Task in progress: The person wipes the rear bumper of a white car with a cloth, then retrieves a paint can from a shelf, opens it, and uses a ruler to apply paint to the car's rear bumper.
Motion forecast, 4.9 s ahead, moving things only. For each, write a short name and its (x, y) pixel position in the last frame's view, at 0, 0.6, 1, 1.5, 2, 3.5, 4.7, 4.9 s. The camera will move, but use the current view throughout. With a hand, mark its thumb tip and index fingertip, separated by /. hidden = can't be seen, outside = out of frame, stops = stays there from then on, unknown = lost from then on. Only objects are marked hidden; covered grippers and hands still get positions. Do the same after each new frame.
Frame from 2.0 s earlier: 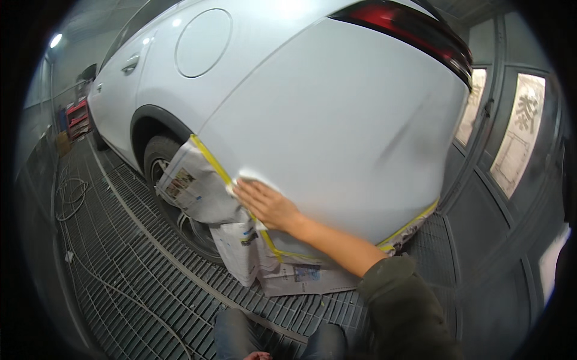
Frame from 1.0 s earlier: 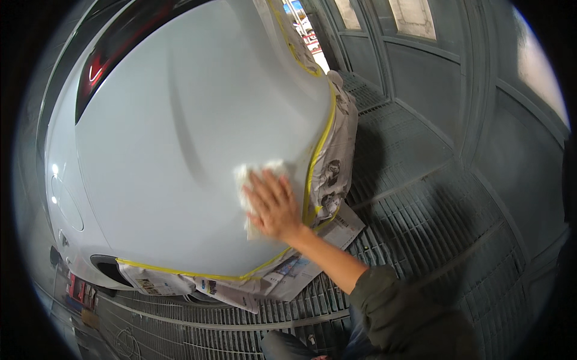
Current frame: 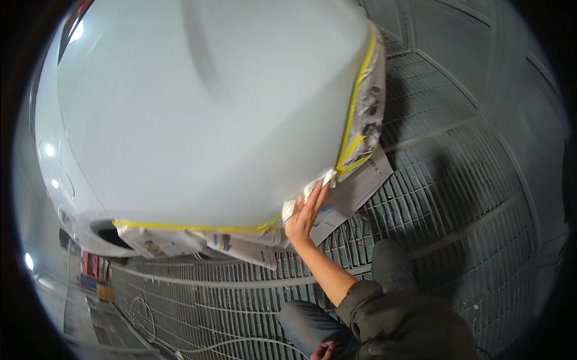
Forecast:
white wiping cloth: (307, 195) (333, 32) (338, 17) (358, 10) outside (141, 185) (347, 267) (333, 277)
left hand: (331, 340)/(334, 335) (335, 317)/(336, 316) unknown
right hand: (299, 196)/(321, 180) (320, 29)/(336, 13) (346, 3)/(343, 8) (352, 4)/(349, 10) outside (152, 212)/(132, 203) (342, 256)/(328, 235) (344, 271)/(329, 252)

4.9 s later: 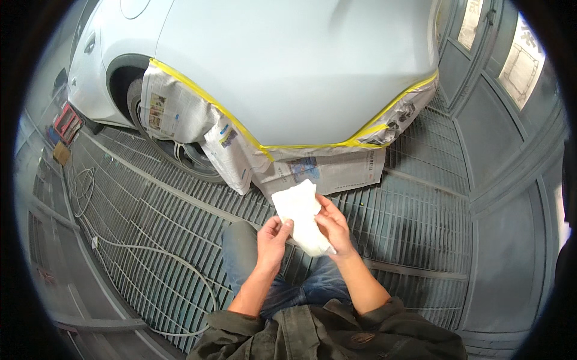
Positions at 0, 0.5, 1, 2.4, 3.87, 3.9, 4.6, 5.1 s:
white wiping cloth: (302, 216) (307, 217) (298, 222) (292, 225) (341, 33) (346, 13) (427, 10) (419, 16)
left hand: (290, 220)/(292, 220) (303, 231)/(295, 221) (303, 238)/(289, 229) (261, 213)/(263, 213) (250, 242)/(255, 242) (248, 243)/(252, 243) (247, 243)/(251, 249) (259, 253)/(257, 250)
right hand: (316, 213)/(311, 193) (301, 230)/(301, 220) (301, 228)/(298, 227) (315, 220)/(300, 218) (333, 60)/(329, 25) (345, 41)/(342, 6) (430, 5)/(443, 4) (419, 15)/(432, 14)

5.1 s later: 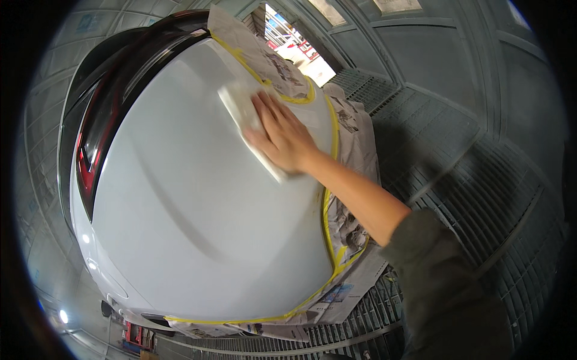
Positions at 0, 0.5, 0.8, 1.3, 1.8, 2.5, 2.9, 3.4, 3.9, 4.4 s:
white wiping cloth: (252, 126) (311, 98) (299, 130) (317, 283) (224, 297) (241, 302) (255, 256) outside hidden (525, 43)
right hand: (248, 133)/(259, 98) (302, 96)/(308, 93) (296, 130)/(309, 121) (307, 293)/(323, 273) (231, 306)/(211, 302) (250, 316)/(232, 315) (259, 272)/(244, 261) outside unknown

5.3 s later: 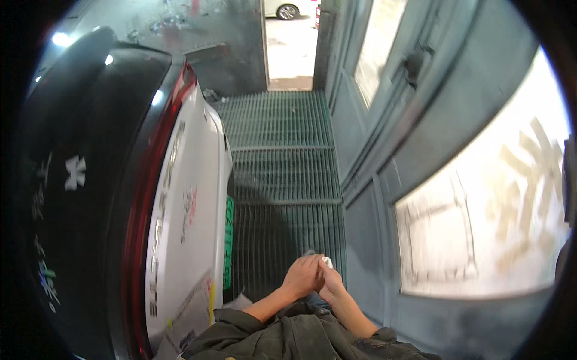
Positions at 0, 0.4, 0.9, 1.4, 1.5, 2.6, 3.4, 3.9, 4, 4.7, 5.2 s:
white wiping cloth: (326, 262) (286, 159) (314, 76) (302, 45) (301, 40) (291, 24) hidden hidden hidden hidden hidden
left hand: (323, 270)/(321, 257) (311, 175)/(306, 176) (312, 78)/(309, 66) (301, 48)/(298, 44) (303, 40)/(300, 37) (293, 22)/(292, 23) (275, 16)/(275, 16) (252, 16)/(250, 17) (246, 15)/(244, 16) (218, 17)/(216, 18) (200, 17)/(199, 18)
right hand: (322, 260)/(314, 259) (300, 155)/(291, 163) (322, 76)/(310, 77) (299, 42)/(290, 46) (297, 38)/(289, 41) (295, 26)/(291, 25) (268, 25)/(265, 26) (253, 19)/(250, 20) (246, 18)/(243, 19) (213, 20)/(211, 21) (199, 24)/(197, 25)

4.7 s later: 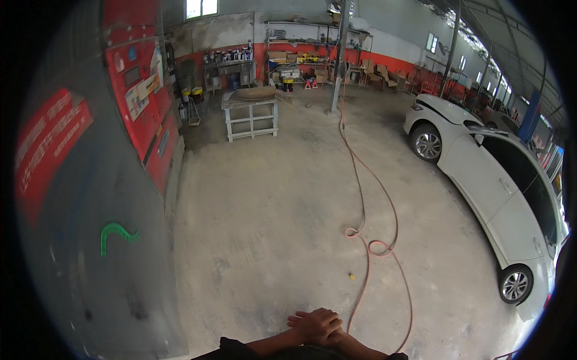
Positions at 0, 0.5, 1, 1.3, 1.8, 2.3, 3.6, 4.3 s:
white wiping cloth: hidden hidden hidden hidden (320, 84) hidden hidden (240, 67)
left hand: (342, 336)/(338, 323) (359, 176)/(351, 174) (342, 119)/(340, 116) (339, 107)/(337, 107) (328, 84)/(326, 84) (318, 70)/(317, 70) (269, 60)/(267, 60) (233, 63)/(233, 63)
right hand: (322, 310)/(296, 313) (343, 192)/(327, 192) (333, 126)/(323, 129) (330, 113)/(321, 116) (319, 87)/(313, 89) (312, 76)/(307, 77) (261, 63)/(261, 63) (239, 65)/(238, 65)

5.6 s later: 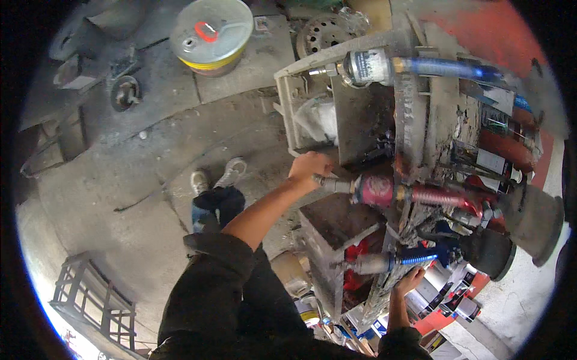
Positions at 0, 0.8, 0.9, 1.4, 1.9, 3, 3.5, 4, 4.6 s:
metal ruler: hidden hidden hidden hidden hidden hidden hidden (130, 218) (50, 142)
left hand: (327, 167)/(327, 165) (360, 168)/(358, 169) (360, 167)/(359, 168) (356, 174)/(355, 174) (357, 174)/(355, 173) (366, 180)/(366, 180) (321, 188)/(317, 184) (108, 254)/(103, 250) unknown
right hand: (418, 267)/(416, 267) (407, 271)/(409, 271) (408, 269)/(410, 269) (410, 273)/(412, 272) (411, 275)/(411, 274) (414, 272)/(412, 270) (413, 261)/(412, 263) (336, 308)/(339, 292) (92, 165)/(103, 108)

